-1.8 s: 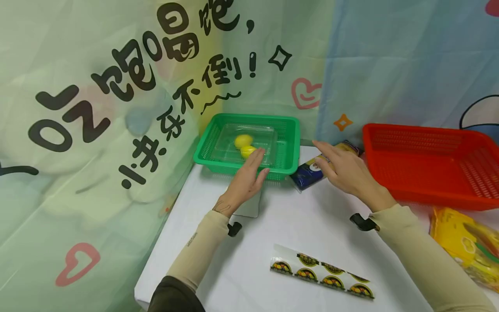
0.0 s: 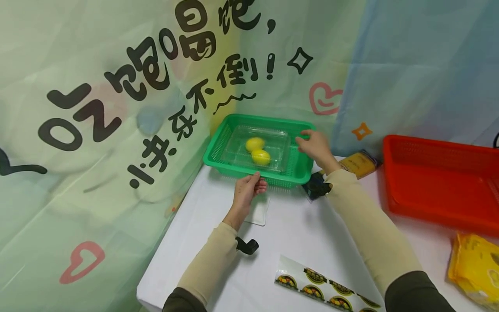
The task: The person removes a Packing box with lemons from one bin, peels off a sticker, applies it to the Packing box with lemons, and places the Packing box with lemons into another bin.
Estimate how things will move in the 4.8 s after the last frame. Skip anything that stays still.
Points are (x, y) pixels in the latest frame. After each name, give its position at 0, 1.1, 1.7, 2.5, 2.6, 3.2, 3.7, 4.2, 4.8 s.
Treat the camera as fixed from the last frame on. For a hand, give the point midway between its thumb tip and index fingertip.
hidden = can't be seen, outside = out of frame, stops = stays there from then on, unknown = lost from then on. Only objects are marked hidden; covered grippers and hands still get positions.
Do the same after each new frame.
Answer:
clear plastic box with lemons: (258, 149) (258, 149) (258, 148) (258, 148) (258, 149) (260, 146) (261, 144) (263, 140) (276, 139)
right hand: (303, 135) (290, 137) (289, 136) (291, 136) (292, 136) (294, 132) (296, 129) (300, 124) (315, 121)

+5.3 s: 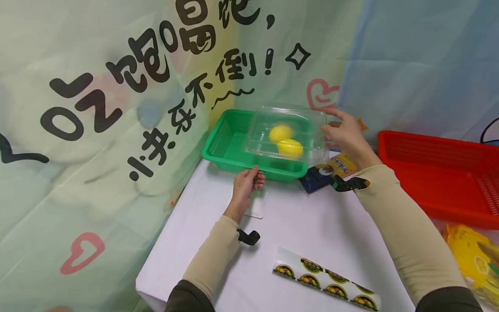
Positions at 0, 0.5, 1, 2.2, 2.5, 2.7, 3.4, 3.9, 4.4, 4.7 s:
clear plastic box with lemons: (287, 137) (299, 143) (314, 149) (343, 177) (348, 186) (349, 192) (343, 209) (346, 216) (344, 220) (343, 223)
right hand: (327, 119) (341, 124) (357, 131) (390, 159) (394, 168) (395, 176) (386, 194) (387, 201) (386, 206) (384, 208)

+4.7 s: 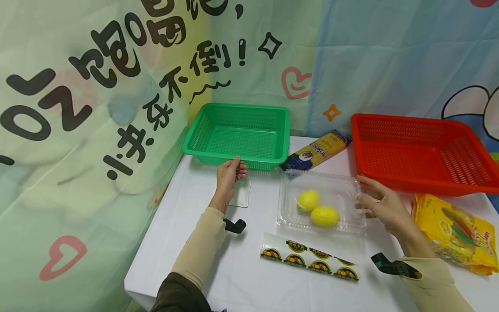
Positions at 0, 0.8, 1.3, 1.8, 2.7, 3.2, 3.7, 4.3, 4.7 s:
left hand: (248, 159) (248, 159) (252, 163) (259, 187) (264, 226) (270, 235) (272, 240) (269, 231) (267, 227)
right hand: (360, 185) (356, 187) (359, 188) (369, 186) (348, 191) (321, 209) (304, 230) (297, 237) (291, 240)

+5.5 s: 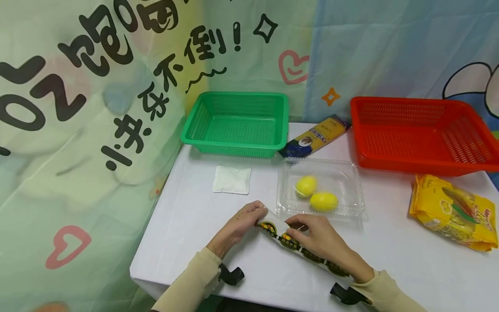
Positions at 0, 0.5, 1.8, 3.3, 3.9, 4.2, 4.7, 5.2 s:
black and yellow fruit sticker: (296, 225) (299, 225) (309, 218) (324, 182) (311, 179) (309, 178) (310, 175) (316, 175)
left hand: (271, 211) (271, 212) (266, 218) (313, 183) (312, 178) stops
right hand: (290, 226) (294, 225) (304, 214) (326, 178) (320, 179) (316, 180) (312, 181) (333, 171)

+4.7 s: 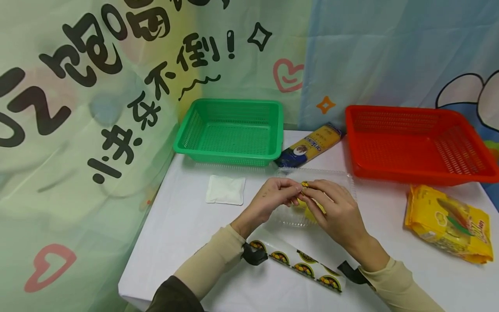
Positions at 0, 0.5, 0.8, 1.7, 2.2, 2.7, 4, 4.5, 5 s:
black and yellow fruit sticker: (306, 185) (311, 186) (312, 186) (318, 188) (314, 191) stops
left hand: (307, 189) (308, 186) (309, 186) (313, 189) (308, 190) (308, 191) (308, 192) (317, 194) (316, 200)
right hand: (308, 193) (329, 182) (327, 185) (329, 190) (326, 193) (326, 194) (331, 194) (320, 194) (320, 204)

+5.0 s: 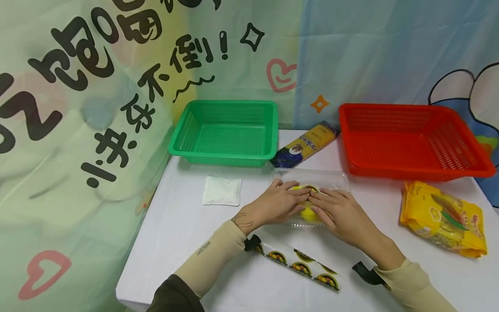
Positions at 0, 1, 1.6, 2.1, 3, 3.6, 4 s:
left hand: (311, 198) (297, 185) (285, 180) (277, 179) (279, 180) stops
right hand: (316, 202) (342, 184) (366, 170) (378, 173) (397, 169) (402, 166) (403, 167)

